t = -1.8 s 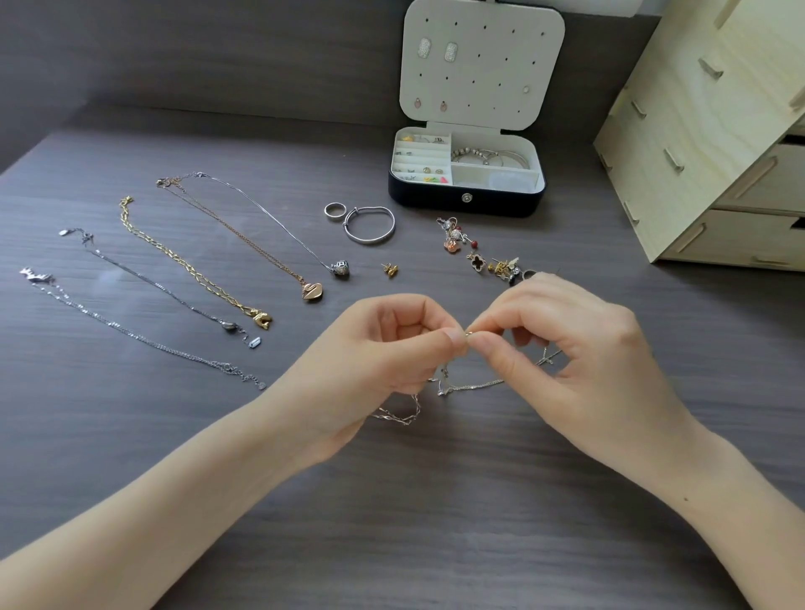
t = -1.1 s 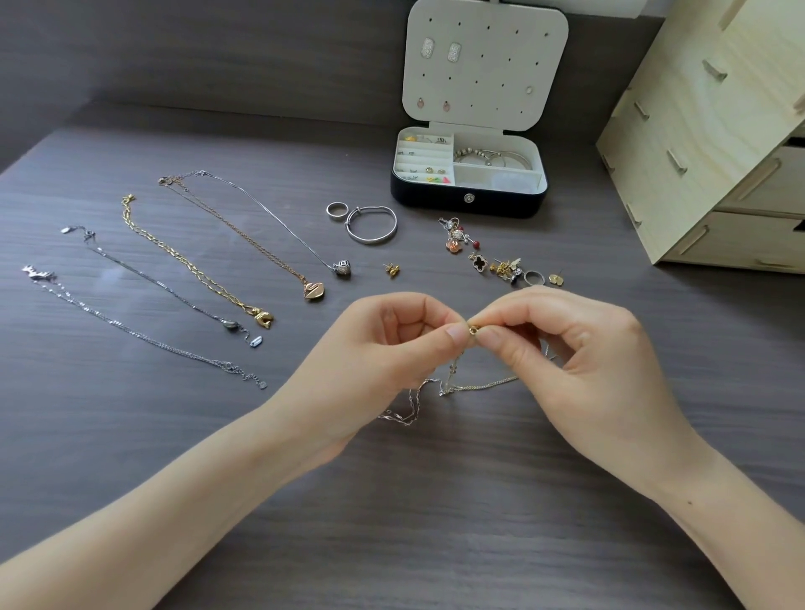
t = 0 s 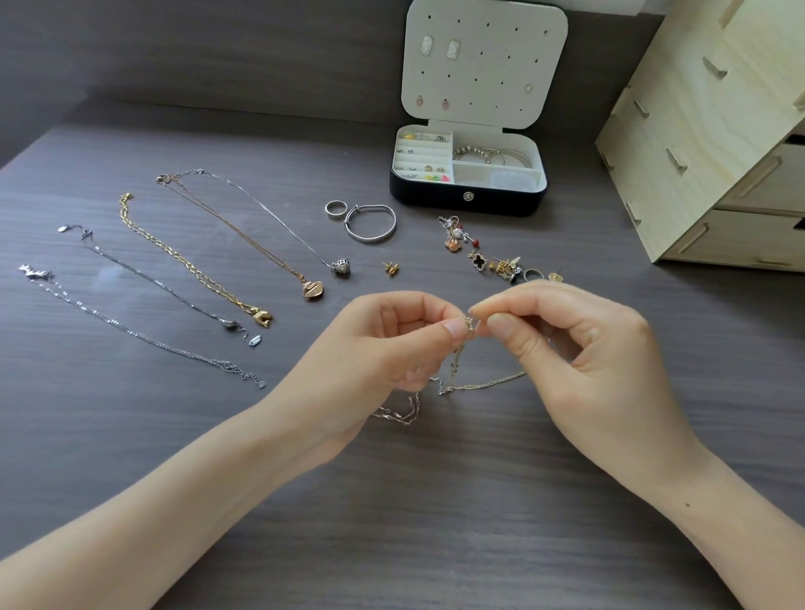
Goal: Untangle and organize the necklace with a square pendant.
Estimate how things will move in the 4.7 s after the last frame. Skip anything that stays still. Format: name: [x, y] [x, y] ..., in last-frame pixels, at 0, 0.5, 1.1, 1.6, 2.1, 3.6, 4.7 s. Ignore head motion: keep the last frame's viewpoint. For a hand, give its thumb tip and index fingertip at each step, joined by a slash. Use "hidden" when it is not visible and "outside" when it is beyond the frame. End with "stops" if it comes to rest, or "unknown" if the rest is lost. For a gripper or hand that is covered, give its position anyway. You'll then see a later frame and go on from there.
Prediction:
silver necklace with square pendant: [407, 410] [406, 409] [412, 402] [412, 407] [414, 409] [443, 379] [444, 390]
thin gold chain with small pendant: [484, 382] [480, 383] [474, 378] [477, 379] [476, 380] [479, 347] [489, 347]
left hand: [467, 330]/[470, 345] [469, 333]/[469, 359] [466, 330]/[465, 353] [472, 333]/[469, 360] [459, 340]/[464, 356] [475, 326]/[464, 363] [484, 335]/[469, 355]
right hand: [488, 316]/[468, 316] [476, 321]/[460, 320] [468, 332]/[464, 342] [480, 322]/[475, 333] [476, 315]/[465, 317] [493, 357]/[489, 358] [514, 353]/[508, 342]

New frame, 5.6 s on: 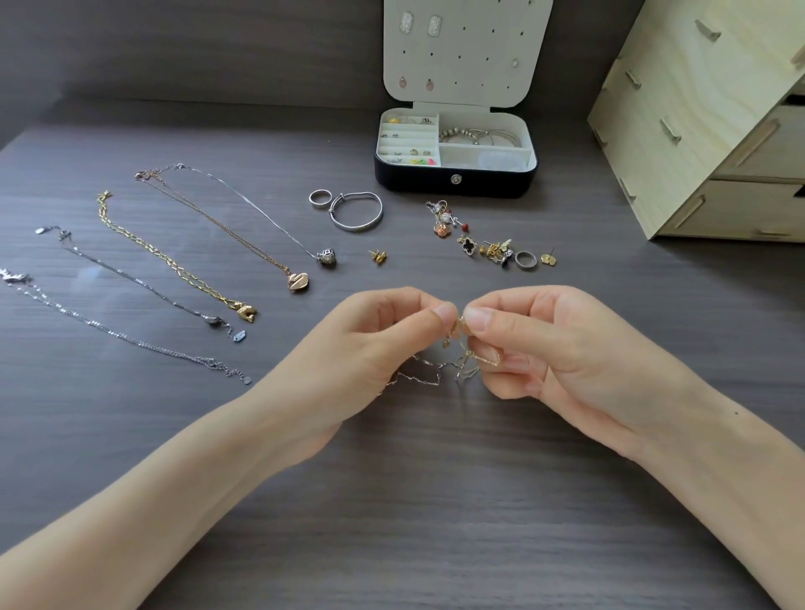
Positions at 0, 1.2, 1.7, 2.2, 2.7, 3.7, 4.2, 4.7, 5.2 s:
silver necklace with square pendant: [425, 377] [454, 369] [452, 370] [446, 371] [454, 371] [438, 369] stops
left hand: [483, 312]/[464, 345] [461, 329]/[452, 336] [460, 329]/[454, 334] [462, 334]/[459, 346] [461, 339]/[446, 349] [459, 332]/[458, 347] [453, 333]/[456, 351] [452, 329]/[461, 336] [466, 335]/[456, 349]
right hand: [462, 321]/[462, 348] [463, 351]/[466, 361] [470, 348]/[466, 353] [467, 348]/[470, 361] [466, 350]/[482, 367] [465, 335]/[467, 355] [461, 346]/[481, 372] [465, 341]/[481, 360] [454, 351]/[468, 368]

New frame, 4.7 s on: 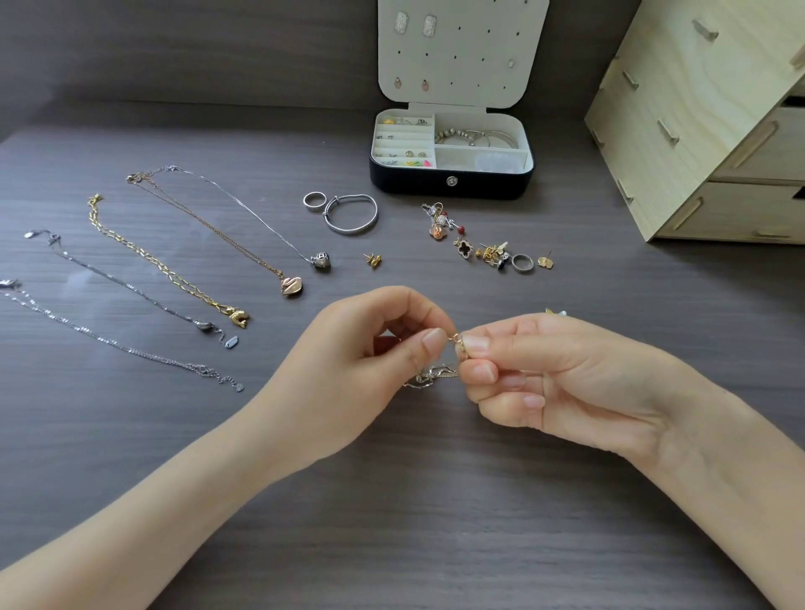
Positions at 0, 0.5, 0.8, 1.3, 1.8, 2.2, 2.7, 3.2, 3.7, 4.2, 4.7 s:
silver necklace with square pendant: [429, 376] [430, 378] [432, 378] [426, 376] [425, 378] [425, 378] [382, 385] [375, 388] [404, 375] [414, 345] [415, 351]
thin gold chain with small pendant: [460, 347] [454, 353] [455, 355] [457, 351] [449, 354] [446, 367] [439, 357] [437, 341] [454, 343] [506, 331] [490, 349]
left hand: [447, 335]/[456, 342] [461, 342]/[450, 356] [449, 342]/[450, 354] [445, 335]/[449, 349] [448, 336]/[443, 355] [444, 334]/[444, 349] [414, 285]/[417, 301] [371, 259]/[375, 268] [343, 331]/[399, 322] [352, 368]/[417, 346] [362, 341]/[412, 346]
right hand: [460, 348]/[476, 368] [449, 357]/[462, 375] [449, 354]/[461, 378] [460, 353]/[478, 367] [452, 361]/[460, 370] [446, 368]/[457, 381] [439, 319]/[444, 334] [458, 338]/[447, 281] [475, 326]/[459, 324] [557, 299]/[531, 299] [506, 312]/[506, 312]

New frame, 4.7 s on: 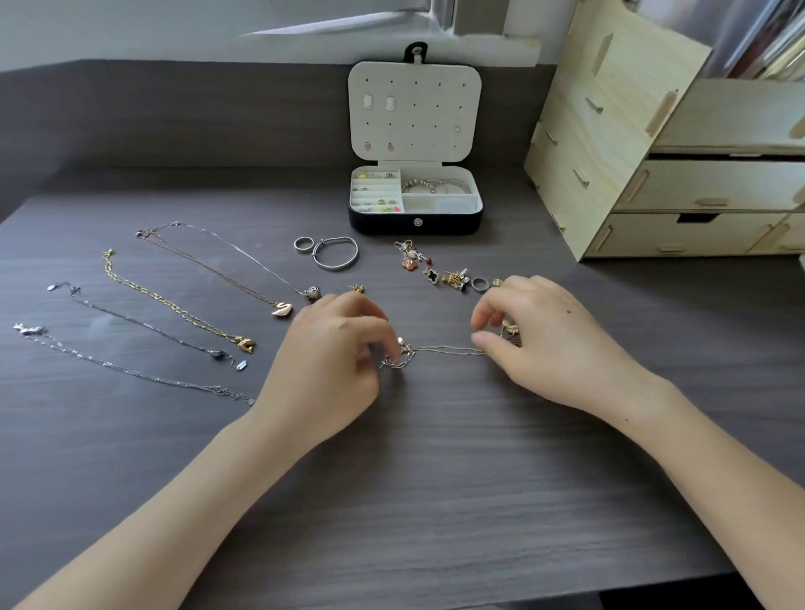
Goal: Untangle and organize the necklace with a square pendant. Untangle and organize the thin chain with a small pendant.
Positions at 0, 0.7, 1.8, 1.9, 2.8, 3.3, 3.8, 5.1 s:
silver necklace with square pendant: [398, 360] [399, 357] [370, 343] [367, 345] [352, 367] [345, 361] [343, 351] [156, 407]
thin gold chain with small pendant: [455, 350] [422, 330] [416, 294] [419, 272] [423, 315] [434, 419] stops
left hand: [354, 354]/[395, 356] [388, 320]/[387, 330] [345, 288]/[343, 290] [338, 287]/[336, 289] [366, 286]/[384, 287] [327, 390]/[322, 368] [335, 332]/[322, 326] outside
right hand: [468, 323]/[468, 323] [425, 325]/[433, 335] [435, 289]/[432, 312] [445, 276]/[431, 296] [433, 302]/[428, 318] [384, 368]/[383, 355] [319, 375]/[302, 357] [242, 423]/[250, 407]

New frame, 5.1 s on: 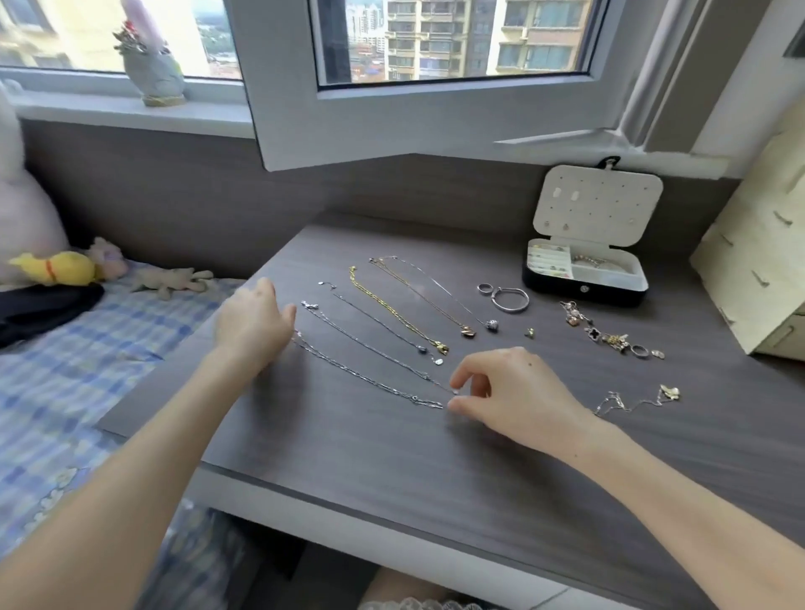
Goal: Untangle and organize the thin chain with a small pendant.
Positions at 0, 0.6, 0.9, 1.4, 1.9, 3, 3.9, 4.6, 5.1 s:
silver necklace with square pendant: [361, 377] [344, 368] stops
thin gold chain with small pendant: [631, 404] [639, 394] [633, 397] [650, 381] [655, 370] [655, 373] [645, 381] [649, 374] [650, 368]
left hand: [288, 302]/[264, 297] [587, 402]/[579, 403] [582, 413]/[587, 406] [578, 390]/[580, 391] [582, 372]/[610, 380] [593, 350]/[581, 357] [595, 368]/[585, 375] [604, 377]/[607, 377] [588, 358]/[587, 369]
right hand: [445, 396]/[449, 387] [621, 397]/[625, 397] [583, 416]/[590, 410] [634, 398]/[639, 394] [643, 375]/[616, 357] [605, 370]/[592, 386] [591, 386]/[595, 394] [597, 385]/[601, 391] [609, 367]/[607, 373]

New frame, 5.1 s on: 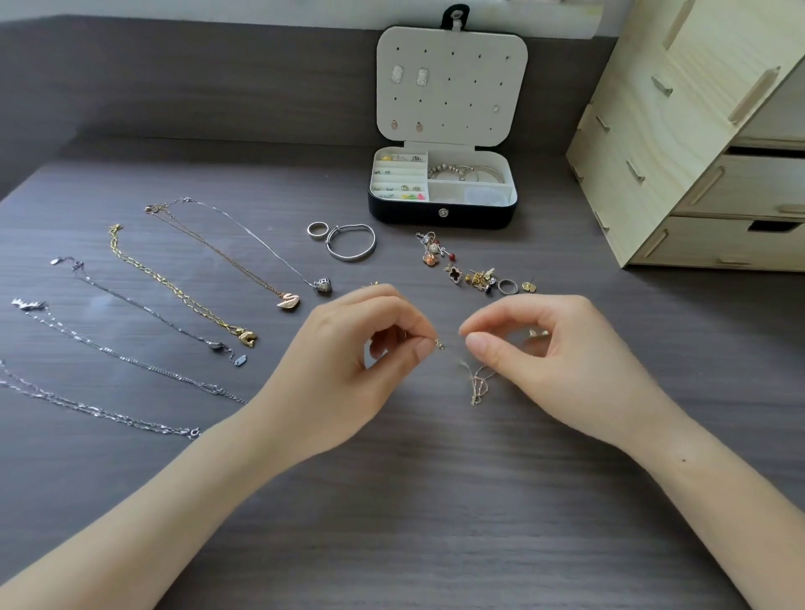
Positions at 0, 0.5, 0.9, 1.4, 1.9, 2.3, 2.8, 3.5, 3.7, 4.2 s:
thin gold chain with small pendant: [478, 381] [450, 386] [438, 378] [445, 374] [464, 387] [467, 387] [461, 386] [434, 392] [431, 377] [442, 381]
left hand: [427, 334]/[430, 347] [424, 322]/[420, 335] [423, 329]/[428, 343] [440, 341]/[448, 351] [443, 358]/[439, 332] [440, 384]/[441, 352] [404, 363]/[417, 355] [429, 379]/[398, 361] [415, 362]/[390, 353] [419, 361]/[394, 354]
right hand: [463, 334]/[460, 342] [423, 355]/[435, 380] [443, 362]/[447, 382] [453, 358]/[456, 374] [459, 343]/[454, 361] [463, 332]/[460, 352] [446, 349]/[445, 368] [442, 371]/[442, 386] [436, 371]/[439, 391] [443, 355]/[447, 375]

